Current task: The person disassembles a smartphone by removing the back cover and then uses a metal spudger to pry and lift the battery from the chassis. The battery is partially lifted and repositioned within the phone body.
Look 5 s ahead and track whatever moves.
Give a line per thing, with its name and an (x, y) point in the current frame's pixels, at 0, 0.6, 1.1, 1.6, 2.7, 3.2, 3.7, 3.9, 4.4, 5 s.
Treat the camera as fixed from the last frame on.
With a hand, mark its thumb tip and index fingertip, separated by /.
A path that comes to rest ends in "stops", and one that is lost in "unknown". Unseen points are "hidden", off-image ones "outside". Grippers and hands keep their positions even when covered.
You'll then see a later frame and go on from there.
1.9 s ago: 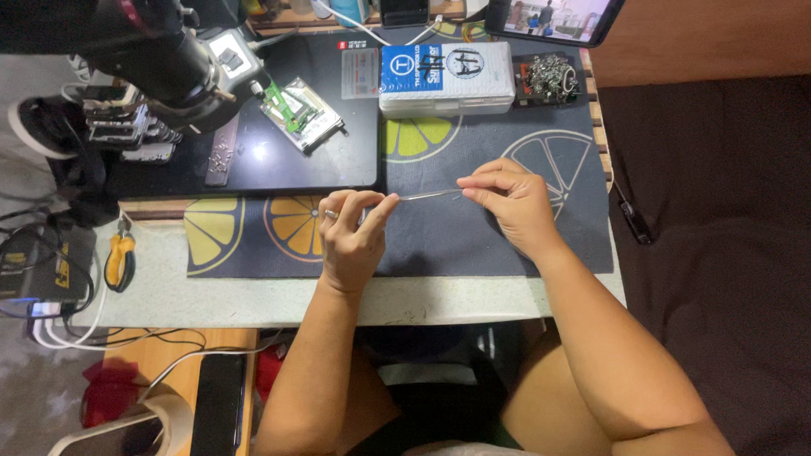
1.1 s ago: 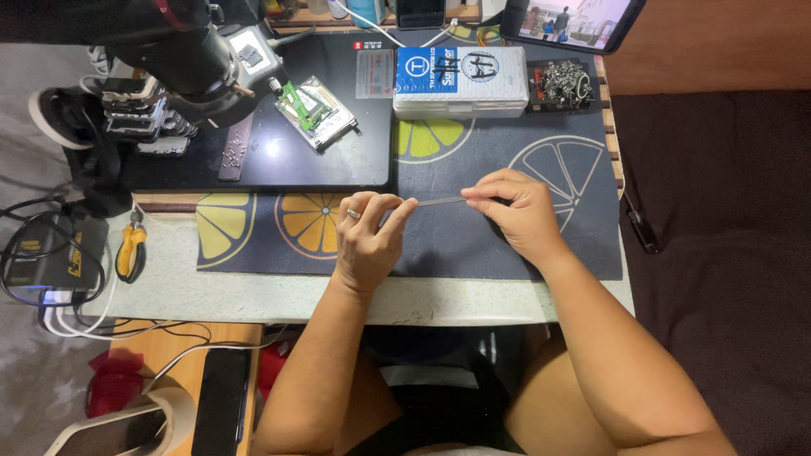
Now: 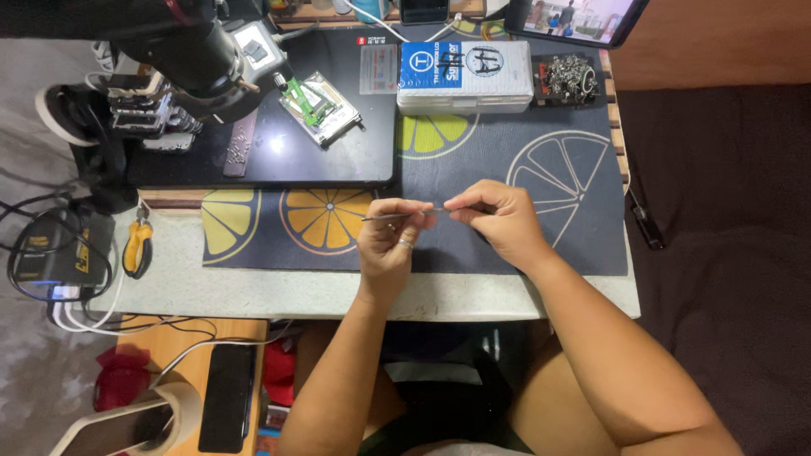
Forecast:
metal spudger: (418, 213) (420, 212) (410, 213) (434, 172) (386, 171) stops
blue and white LCD package: (464, 67) (464, 67) (464, 67) (464, 67) (490, 154) (459, 213) (410, 235) (403, 235) (401, 230) (472, 153)
left hand: (419, 219)/(411, 208) (419, 215)/(413, 207) (419, 214)/(411, 206) (437, 194)/(439, 181) (405, 174)/(404, 167) (409, 204)/(397, 186) (353, 239)/(349, 213) (351, 242)/(347, 221) (346, 234)/(342, 225) (244, 248)/(249, 237)
right hand: (456, 217)/(450, 209) (449, 221)/(448, 210) (446, 216)/(444, 206) (466, 200)/(473, 185) (489, 198)/(495, 125) (460, 246)/(457, 175) (421, 269)/(399, 205) (415, 266)/(392, 206) (419, 257)/(392, 198) (465, 196)/(486, 119)

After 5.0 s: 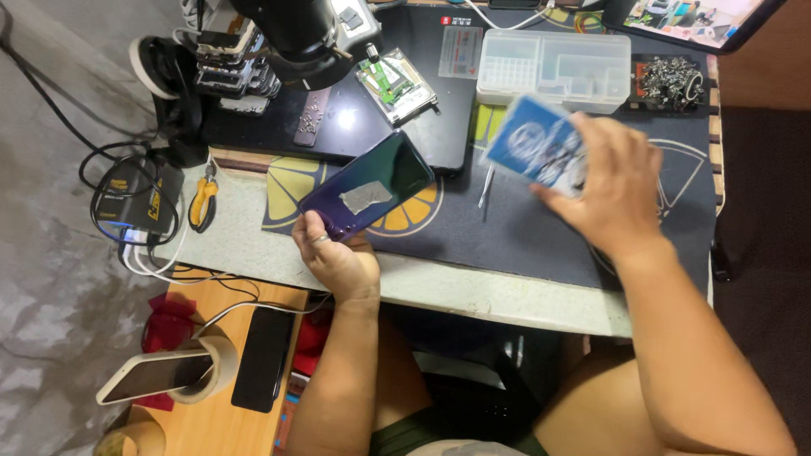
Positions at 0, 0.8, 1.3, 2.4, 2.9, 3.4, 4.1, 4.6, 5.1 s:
blue and white LCD package: (558, 152) (572, 116) (458, 24) (451, 34) stops
smartphone body with battery: (367, 189) (383, 196) (389, 196) (459, 196) (460, 211) (459, 210) (450, 211) (466, 203) (482, 202)
purple-teal phone back cover with black inside: (367, 189) (382, 197) (387, 196) (461, 198) (458, 214) (456, 213) (443, 214) (433, 218) (427, 211)
left hand: (307, 217)/(310, 206) (322, 214)/(325, 205) (329, 210)/(331, 203) (422, 207)/(399, 157) (452, 220)/(440, 198) (456, 214)/(448, 206) (454, 226)/(434, 194) (425, 214)/(422, 190) (399, 200)/(413, 184)
right hand: (533, 195)/(574, 118) (587, 137)/(591, 117) (463, 42)/(461, 35) (499, 221)/(509, 184) (465, 246)/(478, 213) (467, 252)/(474, 199) (439, 260)/(459, 201) (454, 247)/(474, 183) (485, 235)/(486, 179)

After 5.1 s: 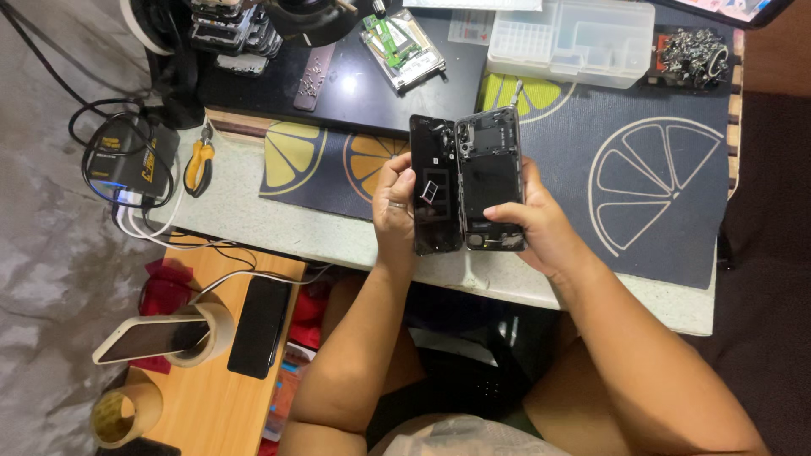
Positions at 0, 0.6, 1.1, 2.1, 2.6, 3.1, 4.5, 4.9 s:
smartphone body with battery: (492, 179) (512, 170) (515, 169) (553, 156) (552, 154) (525, 178) (491, 211) (491, 209)
purple-teal phone back cover with black inside: (435, 184) (438, 178) (441, 176) (299, 193) (302, 192) (311, 189) stops
black motherboard shield with graphite sheet: (492, 142) (515, 133) (518, 133) (566, 120) (578, 125) (557, 156) (522, 215) (523, 213)
left hand: (407, 172)/(422, 156) (405, 175)/(418, 155) (425, 184)/(422, 150) (286, 181)/(307, 163) (298, 179)/(304, 156) (504, 241)/(493, 177) (458, 249)/(465, 165) (459, 248)/(466, 166)
right hand: (492, 213)/(497, 155) (512, 203)/(513, 146) (515, 202)/(515, 142) (561, 158)/(559, 129) (565, 160)/(567, 125) (560, 163)/(523, 155) (541, 250)/(532, 187) (543, 249)/(533, 186)

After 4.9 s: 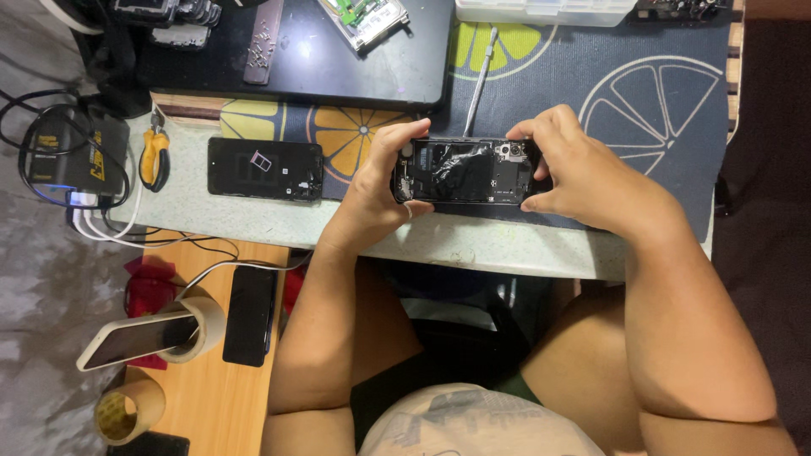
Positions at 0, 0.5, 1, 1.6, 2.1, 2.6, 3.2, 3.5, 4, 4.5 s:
smartphone body with battery: (464, 171) (467, 177) (469, 186) (468, 186) (464, 189) stops
black motherboard shield with graphite sheet: (497, 175) (500, 180) (501, 188) (498, 191) (493, 198) stops
left hand: (433, 217)/(427, 125) (429, 223)/(435, 128) (429, 225)/(442, 135) (423, 216)/(433, 135) (449, 218)/(466, 185) (456, 220)/(462, 184) (457, 222)/(464, 164) (472, 209)/(472, 175) (459, 229)/(459, 203) (452, 206)/(445, 187)
right hand: (526, 210)/(511, 139) (528, 213)/(504, 141) (523, 225)/(494, 143) (521, 227)/(491, 151) (540, 178)/(528, 124) (538, 168)/(535, 129) (534, 152)/(528, 142) (526, 153)/(530, 148) (546, 140)/(538, 141) (509, 237)/(505, 172)

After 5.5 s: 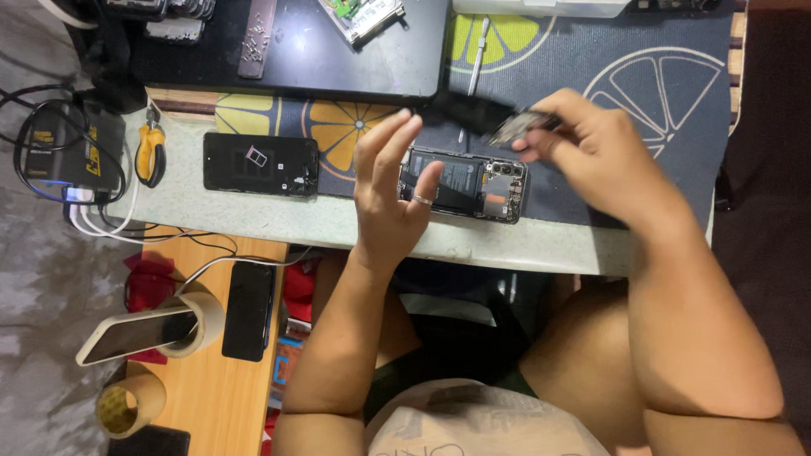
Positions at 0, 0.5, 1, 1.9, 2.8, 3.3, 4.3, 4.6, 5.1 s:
metal spudger: (474, 76) (474, 76) (474, 76) (474, 76) (474, 76) (481, 85) (482, 75) (492, 74) (492, 74)
smartphone body with battery: (461, 185) (461, 185) (452, 185) (491, 154) (515, 146) stops
black motherboard shield with graphite sheet: (488, 118) (254, 148) (229, 162) (250, 158) stops
left hand: (441, 161)/(417, 121) (264, 153)/(216, 136) (211, 169)/(164, 141) (463, 213)/(455, 128) (461, 126)/(461, 112) (457, 136)/(459, 118) (449, 134)/(449, 115) (482, 146)/(482, 132) (503, 175)/(503, 160)
right hand: (529, 136)/(522, 129) (498, 196)/(495, 132) (505, 230)/(479, 147) (543, 170)/(532, 81) (550, 103)/(567, 49) (561, 104)/(567, 53) (547, 107)/(559, 59) (540, 105)/(549, 71) (576, 113)/(547, 105)

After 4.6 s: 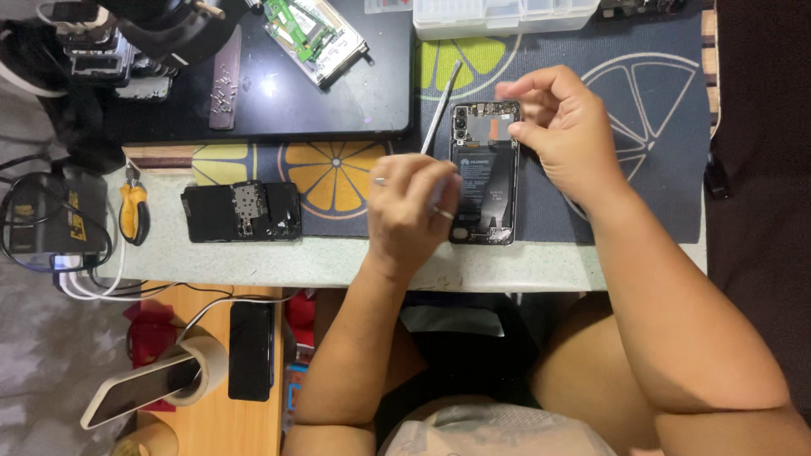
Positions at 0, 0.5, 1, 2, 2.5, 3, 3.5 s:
clear plastic tool box: (506, 15) (506, 15) (506, 15) outside outside (524, 28) (515, 31)
left hand: (451, 176)/(448, 164) (476, 201)/(474, 187) (472, 194)/(471, 183) (484, 47)/(481, 6) (484, 44)/outside (487, 85)/outside (497, 80)/(505, 12)
right hand: (508, 126)/(511, 93) (543, 131)/(514, 126) (529, 126)/(518, 117) (523, 91)/(535, 69) (534, 85)/(564, 36) (546, 85)/(600, 5) (553, 77)/outside

